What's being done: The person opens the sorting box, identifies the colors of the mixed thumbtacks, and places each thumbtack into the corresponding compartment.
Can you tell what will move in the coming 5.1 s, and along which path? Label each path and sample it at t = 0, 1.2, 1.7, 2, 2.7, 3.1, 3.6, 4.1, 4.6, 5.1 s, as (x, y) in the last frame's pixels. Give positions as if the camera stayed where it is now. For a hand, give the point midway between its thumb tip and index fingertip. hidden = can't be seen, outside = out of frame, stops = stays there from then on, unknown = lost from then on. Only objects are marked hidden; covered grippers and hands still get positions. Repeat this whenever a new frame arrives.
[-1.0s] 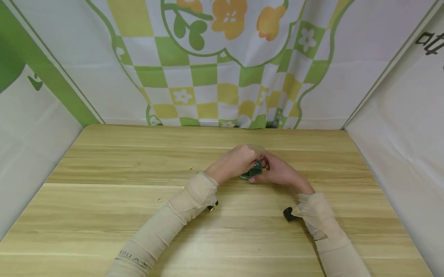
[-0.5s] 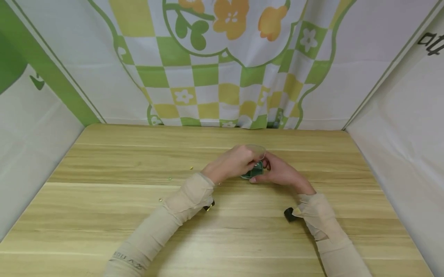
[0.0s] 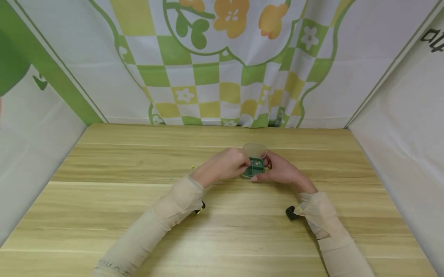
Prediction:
pale blue thumbtack: (220, 182) hidden hidden hidden (228, 177) (232, 168) (240, 165) hidden hidden hidden
left hand: (240, 167) (215, 184) (214, 183) (214, 183) (216, 176) (219, 167) (230, 166) (246, 162) (251, 161) (251, 161)

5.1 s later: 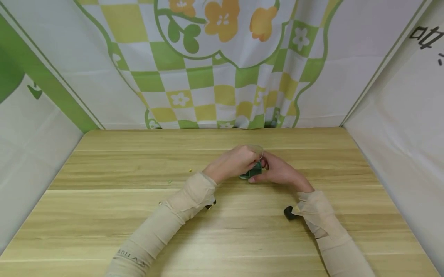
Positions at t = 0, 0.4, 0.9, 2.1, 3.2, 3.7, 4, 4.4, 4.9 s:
left hand: (248, 163) (248, 163) (248, 161) (215, 174) (185, 194) (184, 194) (184, 195) (184, 195) (187, 191)

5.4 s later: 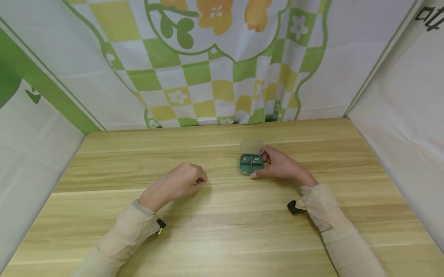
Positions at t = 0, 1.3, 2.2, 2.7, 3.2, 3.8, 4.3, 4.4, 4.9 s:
left hand: (195, 182) (247, 158) (251, 155) (249, 156) (248, 158) (228, 165) (189, 177) (182, 179) (163, 195)

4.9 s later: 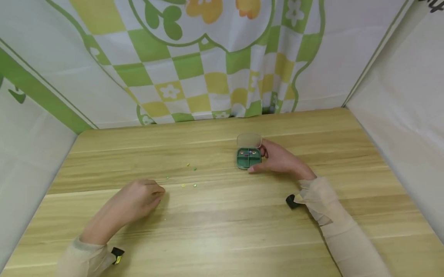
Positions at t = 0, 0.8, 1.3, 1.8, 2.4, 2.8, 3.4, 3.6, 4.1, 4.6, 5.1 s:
left hand: (159, 194) (157, 201) (157, 201) (160, 198) (175, 185) (195, 172) (231, 157) (241, 154) (247, 151) stops

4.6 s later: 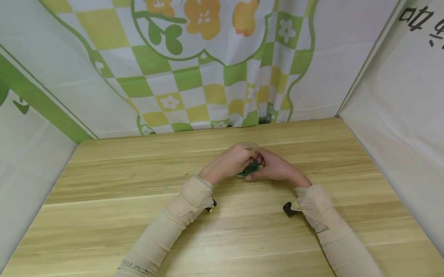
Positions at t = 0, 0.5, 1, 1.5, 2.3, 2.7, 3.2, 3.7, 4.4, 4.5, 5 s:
light green thumbtack: (166, 187) (166, 187) (166, 187) hidden hidden hidden hidden hidden (190, 178) (194, 176) (210, 167)
left hand: (247, 159) (246, 159) (236, 159) (210, 168) (161, 185) (164, 187) (163, 187) (167, 187) (183, 179) (188, 177) (206, 168)

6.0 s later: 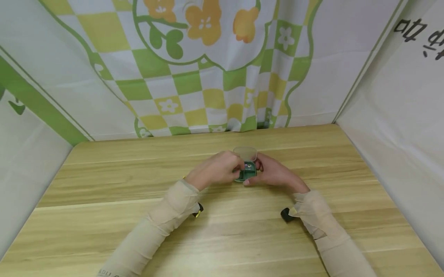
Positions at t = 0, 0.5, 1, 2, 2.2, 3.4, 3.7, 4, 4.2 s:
left hand: (234, 171) (236, 171) (235, 171) (194, 175) (189, 176) (184, 182) stops

